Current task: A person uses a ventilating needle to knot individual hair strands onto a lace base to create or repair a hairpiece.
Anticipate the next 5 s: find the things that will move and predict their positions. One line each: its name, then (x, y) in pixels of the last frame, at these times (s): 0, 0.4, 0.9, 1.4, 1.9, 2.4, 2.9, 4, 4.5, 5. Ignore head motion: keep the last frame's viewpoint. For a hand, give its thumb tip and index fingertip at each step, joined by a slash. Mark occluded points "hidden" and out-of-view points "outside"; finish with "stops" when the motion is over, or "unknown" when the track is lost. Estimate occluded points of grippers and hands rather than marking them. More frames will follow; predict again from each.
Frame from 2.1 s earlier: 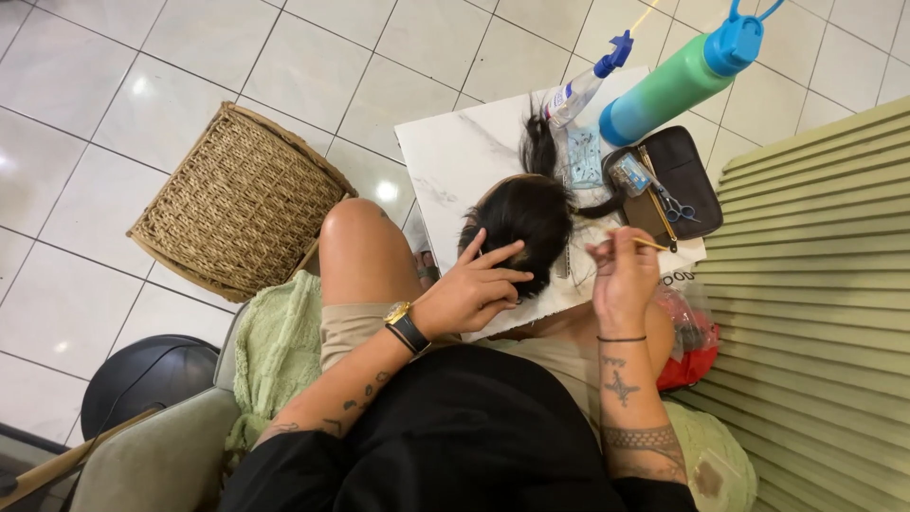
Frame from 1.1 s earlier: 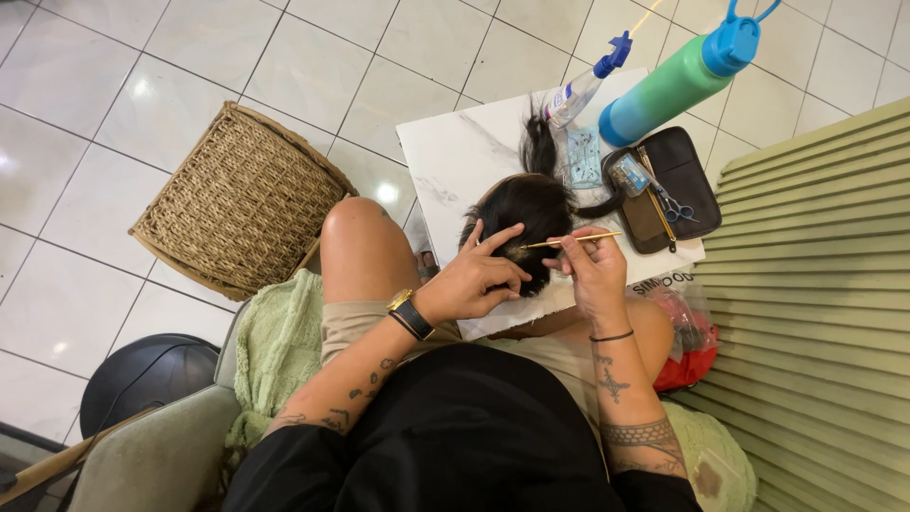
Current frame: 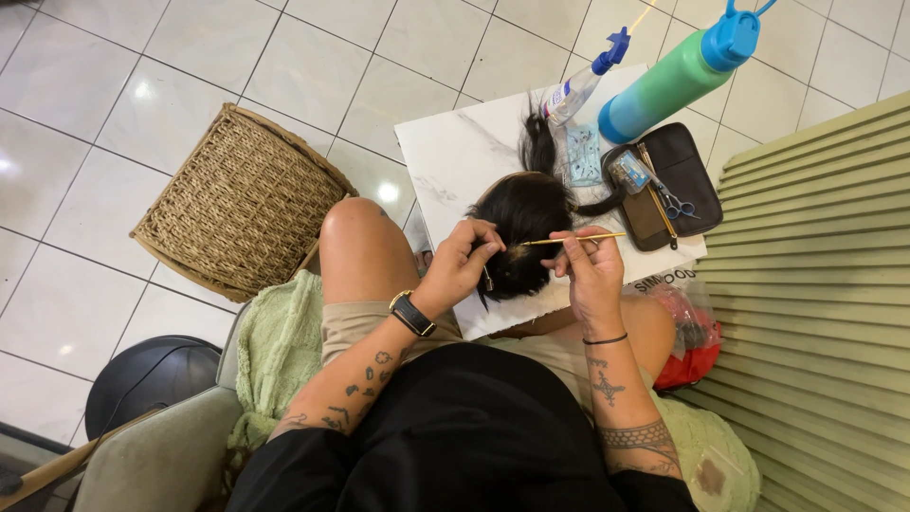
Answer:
gold ventilating needle: (573, 239) (575, 248) (597, 209) (639, 228) (576, 253) (574, 254) (570, 241) (572, 243) (572, 250) (583, 228)
left hand: (496, 245)/(494, 244) (499, 245)/(498, 246) (499, 248)/(496, 250) (521, 297)/(513, 297) (520, 296)/(512, 296) (520, 297)/(511, 296) (521, 296)/(512, 296) (493, 244)/(492, 244) (496, 245)/(495, 244) (500, 249)/(497, 246)
right hand: (570, 237)/(581, 233) (573, 241)/(582, 243) (593, 202)/(604, 204) (638, 222)/(641, 225) (567, 253)/(578, 250) (564, 252)/(572, 252) (564, 240)/(573, 236) (568, 242)/(578, 237) (569, 245)/(579, 246) (580, 221)/(590, 223)

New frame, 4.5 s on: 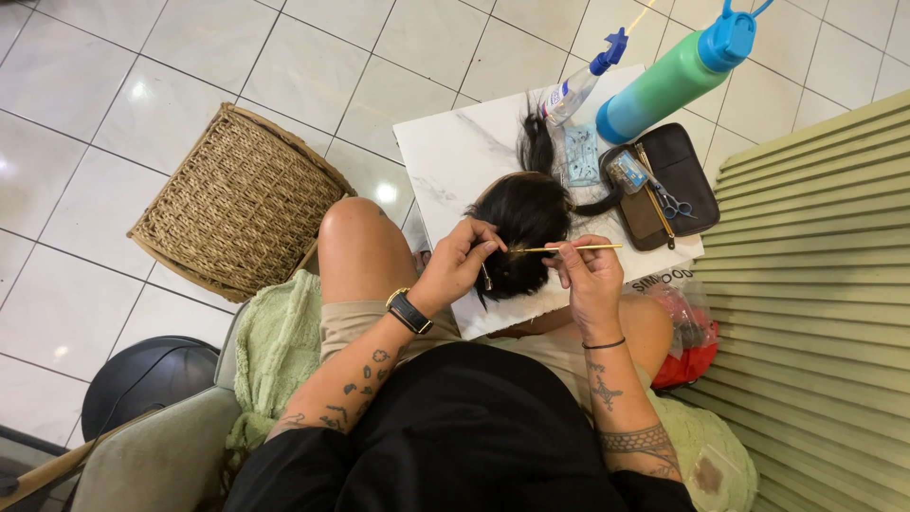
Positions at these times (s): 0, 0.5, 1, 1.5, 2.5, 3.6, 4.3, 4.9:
gold ventilating needle: (570, 249) (581, 227) (646, 193) (591, 242) (583, 238) (581, 233) (594, 228) (641, 228)
left hand: (494, 244)/(494, 243) (498, 248)/(495, 245) (516, 262)/(511, 262) (529, 289)/(519, 288) (528, 290)/(519, 289) (501, 231)/(501, 231) (508, 237)/(505, 238) (533, 283)/(524, 284)
right hand: (567, 243)/(576, 244) (578, 220)/(587, 222) (654, 190)/(660, 197) (591, 239)/(600, 238) (579, 235)/(589, 233) (579, 231)/(590, 226) (592, 222)/(604, 224) (636, 221)/(637, 223)

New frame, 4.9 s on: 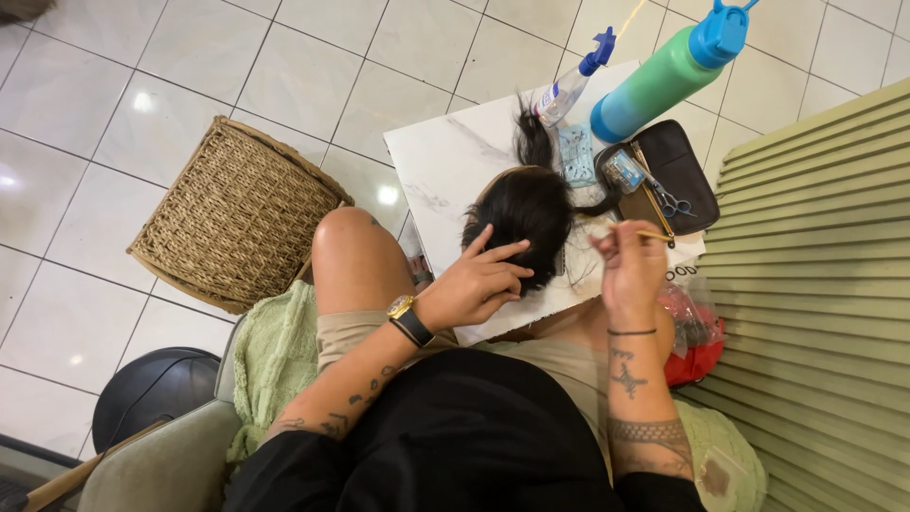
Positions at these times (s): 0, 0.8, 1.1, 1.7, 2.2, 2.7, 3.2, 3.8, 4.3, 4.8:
gold ventilating needle: (634, 232) (577, 247) (571, 235) (568, 240) (580, 238) (579, 246) (636, 202) (566, 189) (642, 220) (570, 228)
left hand: (523, 294)/(513, 295) (522, 293)/(513, 290) (523, 288)/(518, 286) (492, 239)/(492, 240) (502, 244)/(500, 245) (503, 242)/(502, 244) (504, 247)/(500, 248) (508, 222)/(503, 222) (384, 153)/(380, 147) (363, 169)/(358, 174)
right hand: (629, 225)/(631, 227) (571, 245)/(583, 243) (567, 233)/(576, 229) (568, 237)/(577, 234) (579, 234)/(591, 233) (579, 239)/(591, 242) (633, 191)/(641, 197) (576, 181)/(575, 185) (660, 202)/(651, 197) (553, 232)/(566, 230)

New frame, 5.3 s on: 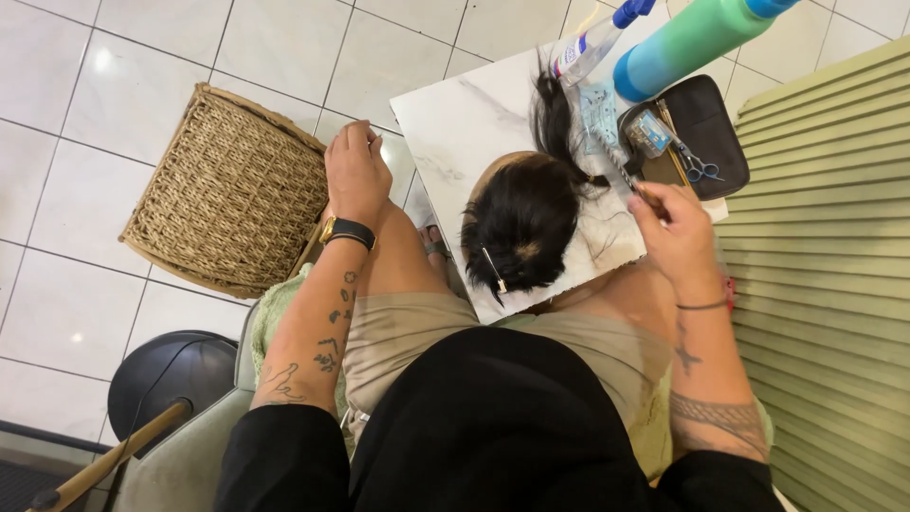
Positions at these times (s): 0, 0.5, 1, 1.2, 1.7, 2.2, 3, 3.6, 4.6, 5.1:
gold ventilating needle: (604, 219) (628, 262) (636, 261) (639, 265) (632, 271) (637, 279) (645, 268) (677, 271) (698, 270) (640, 268)
slim dark hair comb: (630, 181) (560, 256) (566, 250) (576, 253) (569, 259) (576, 265) (583, 259) (615, 236) (659, 206) (581, 240)
left hand: (379, 141)/(372, 144) (550, 183)/(543, 175) (563, 188)/(558, 183) (563, 187)/(558, 182) (563, 187)/(557, 182) (562, 188)/(557, 184) (564, 189)/(557, 182) (566, 188)/(560, 181) (524, 130)/(522, 134) (520, 172)/(517, 168)
right hand: (633, 200)/(637, 189) (599, 261)/(574, 256) (600, 255)/(578, 250) (616, 259)/(589, 254) (606, 266)/(583, 260) (612, 269)/(587, 266) (621, 262)/(596, 257) (652, 251)/(626, 235) (683, 211)/(671, 210) (618, 251)/(591, 241)

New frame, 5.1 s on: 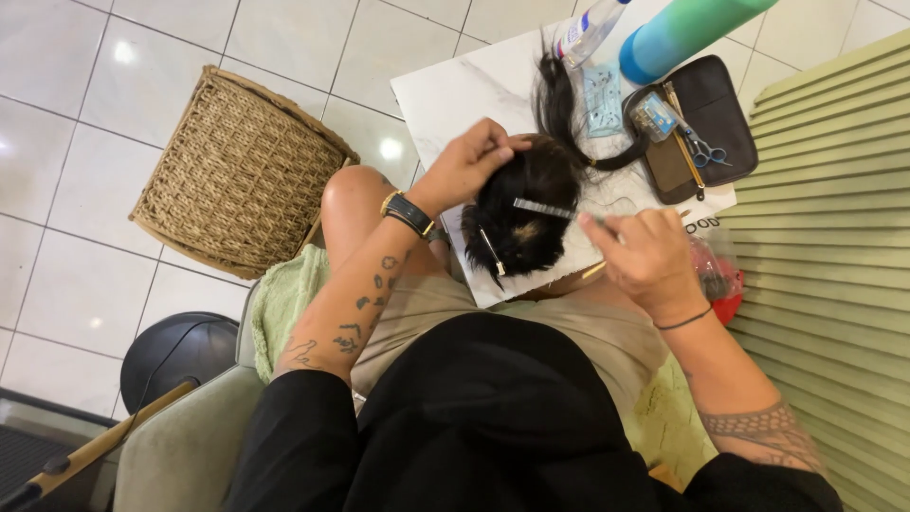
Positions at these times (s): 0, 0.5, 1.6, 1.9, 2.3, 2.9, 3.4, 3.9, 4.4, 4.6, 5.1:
gold ventilating needle: (634, 246) (638, 241) (687, 246) (627, 254) (623, 195) (687, 181) (613, 200) (612, 174) (663, 196) (684, 204) (600, 238)
slim dark hair comb: (572, 215) (574, 211) (620, 201) (563, 237) (561, 174) (612, 137) (555, 179) (600, 133) (574, 174) stops
left hand: (516, 151)/(513, 147) (521, 151)/(516, 148) (389, 129)/(384, 131) (394, 148)/(388, 151) (393, 145)/(385, 148) (388, 146)/(386, 146) (398, 145)/(389, 146) (402, 144)/(396, 145) (434, 227)/(432, 228) (510, 294)/(509, 291) (523, 289)/(514, 287)
right hand: (611, 229)/(585, 219) (612, 226)/(587, 215) (672, 216)/(636, 206) (597, 239)/(574, 237) (584, 179)/(568, 179) (645, 139)/(629, 138) (579, 180)/(562, 184) (597, 150)/(601, 133) (654, 174)/(633, 170) (707, 192)/(668, 183) (588, 235)/(587, 228)

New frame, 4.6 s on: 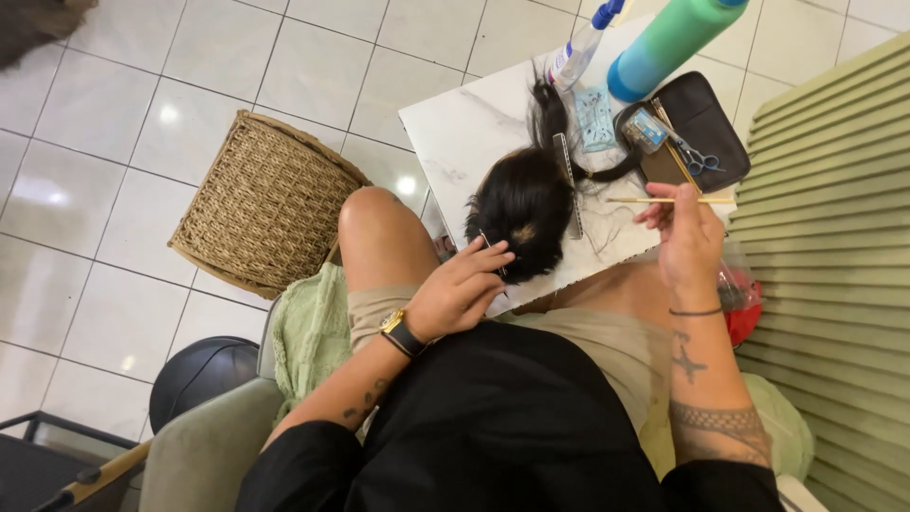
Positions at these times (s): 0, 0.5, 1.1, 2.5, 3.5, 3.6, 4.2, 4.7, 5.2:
gold ventilating needle: (670, 201) (591, 236) (575, 231) (568, 215) (569, 221) (568, 221) (569, 225) (569, 205) (613, 146)
left hand: (506, 288)/(505, 286) (519, 285)/(511, 283) (519, 281)/(511, 283) (520, 279)/(514, 280) (484, 227)/(485, 228) (483, 227)/(483, 230) (494, 232)/(493, 233) (495, 235)/(492, 238) (503, 264)/(499, 265)
right hand: (689, 187)/(653, 183) (580, 234)/(578, 227) (562, 234)/(571, 227) (564, 219)/(567, 213) (567, 221)/(571, 216) (566, 221)/(571, 215) (564, 224)/(574, 221) (566, 201)/(575, 201) (605, 138)/(612, 142)

